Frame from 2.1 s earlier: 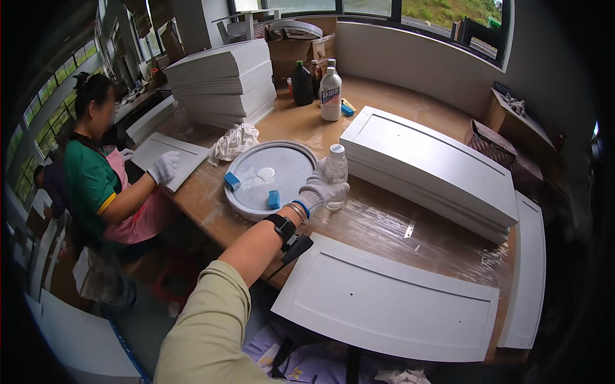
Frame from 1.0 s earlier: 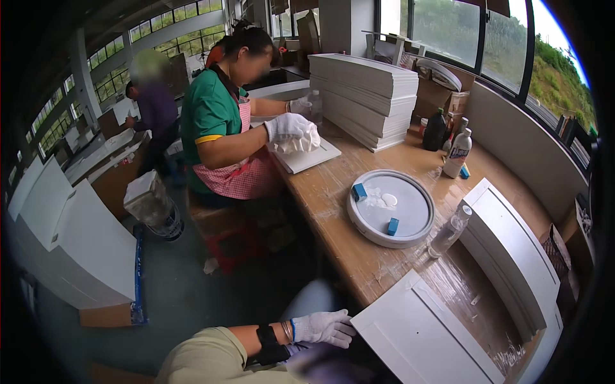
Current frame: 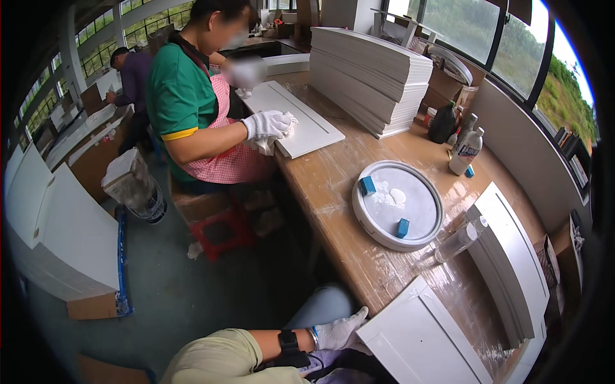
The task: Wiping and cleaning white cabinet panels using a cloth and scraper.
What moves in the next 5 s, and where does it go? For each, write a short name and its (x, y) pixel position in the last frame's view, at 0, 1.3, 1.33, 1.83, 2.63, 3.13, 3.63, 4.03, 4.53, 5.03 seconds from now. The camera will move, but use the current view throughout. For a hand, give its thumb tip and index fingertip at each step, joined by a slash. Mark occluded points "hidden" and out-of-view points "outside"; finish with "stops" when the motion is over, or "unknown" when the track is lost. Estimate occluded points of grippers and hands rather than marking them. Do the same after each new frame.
white cabinet panel: (425, 344) (437, 354) (436, 354) (434, 348) (442, 360) (426, 359) (421, 359) (424, 361) (431, 357) (430, 350)
off-white wiping cloth: hidden hidden hidden hidden outside outside outside outside outside (406, 358)
left hand: (366, 313)/(384, 328) (352, 301)/(376, 312) (352, 301)/(375, 312) (350, 300)/(376, 312) (349, 302)/(367, 309) (380, 341)/(378, 354) (386, 350)/(383, 364) (389, 352)/(386, 365) (390, 356)/(388, 368) (389, 363)/(389, 362)
right hand: (421, 361)/(411, 361) outside outside outside outside outside outside outside outside (404, 354)/(408, 346)

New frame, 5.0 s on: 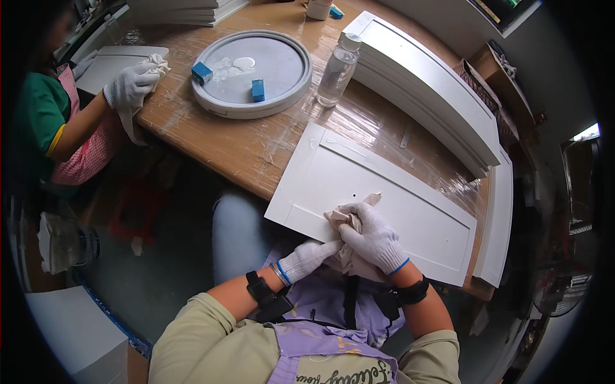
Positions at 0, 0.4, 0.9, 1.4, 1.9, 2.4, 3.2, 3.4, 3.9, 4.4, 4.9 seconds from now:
white cabinet panel: (380, 206) (372, 205) (370, 198) (374, 199) (377, 198) (372, 196) (357, 196) (355, 195) (354, 190) (342, 179) (341, 179)
off-white wiping cloth: (352, 230) (324, 222) (315, 218) (304, 213) (293, 208) (377, 223) (407, 197) (408, 196) (409, 195) (418, 173) (419, 172)
left hand: (338, 243)/(342, 240) (338, 251)/(339, 245) (342, 261)/(344, 241) (339, 259)/(344, 242) (342, 258)/(345, 239) (309, 235)/(318, 237) (288, 206)/(294, 221) (293, 207)/(298, 224) (299, 206)/(300, 226) (300, 215)/(299, 227) (299, 220)/(300, 225)
right hand: (345, 228)/(347, 215) (327, 238)/(320, 219) (311, 242)/(296, 232) (298, 236)/(292, 229) (281, 225)/(275, 214) (386, 207)/(380, 199) (414, 179)/(420, 176) (413, 182)/(423, 174) stops

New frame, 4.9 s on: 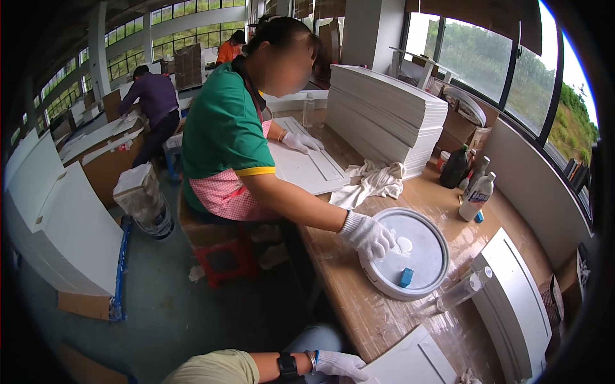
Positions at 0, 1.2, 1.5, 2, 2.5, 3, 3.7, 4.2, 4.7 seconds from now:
white cabinet panel: (415, 366) (418, 380) (419, 383) outside outside outside outside outside outside
off-white wiping cloth: (468, 377) outside outside outside (413, 347) (409, 341) (381, 357) (377, 363) outside
right hand: outside/(468, 378) outside/(469, 382) outside/(470, 380) (460, 383)/(467, 380) (419, 342)/(427, 338) (417, 329)/(425, 327) (379, 346)/(382, 346) (379, 345)/(387, 347) (447, 369)/(453, 370)

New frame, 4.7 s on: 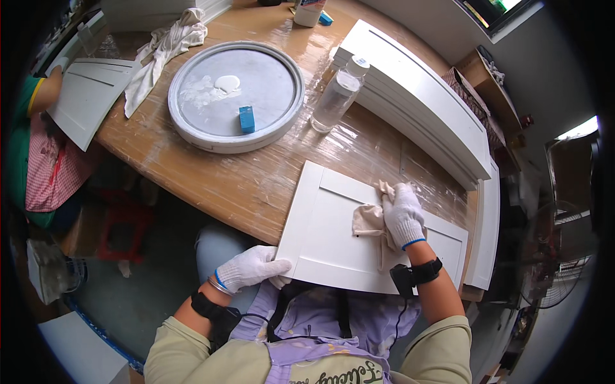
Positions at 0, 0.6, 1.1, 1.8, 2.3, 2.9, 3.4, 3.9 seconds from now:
white cabinet panel: (375, 235) (372, 234) (370, 239) (381, 244) (384, 245) (389, 243) (377, 242) (379, 242)
off-white wiping cloth: (377, 221) (366, 214) (326, 270) (386, 212) (410, 214) (426, 229) (453, 235) (440, 233)
left hand: (290, 263)/(292, 271) (288, 262)/(291, 269) (287, 265)/(294, 264) (273, 258)/(278, 260) (267, 251)/(270, 254) (294, 221)/(287, 192) (288, 212)/(290, 178) (289, 216)/(291, 182)
right hand: (381, 194)/(390, 192) (372, 191)/(381, 187) (321, 279)/(326, 268) (376, 221)/(385, 199) (399, 219)/(411, 202) (425, 226)/(427, 220) (456, 231)/(459, 229) (440, 232)/(442, 227)

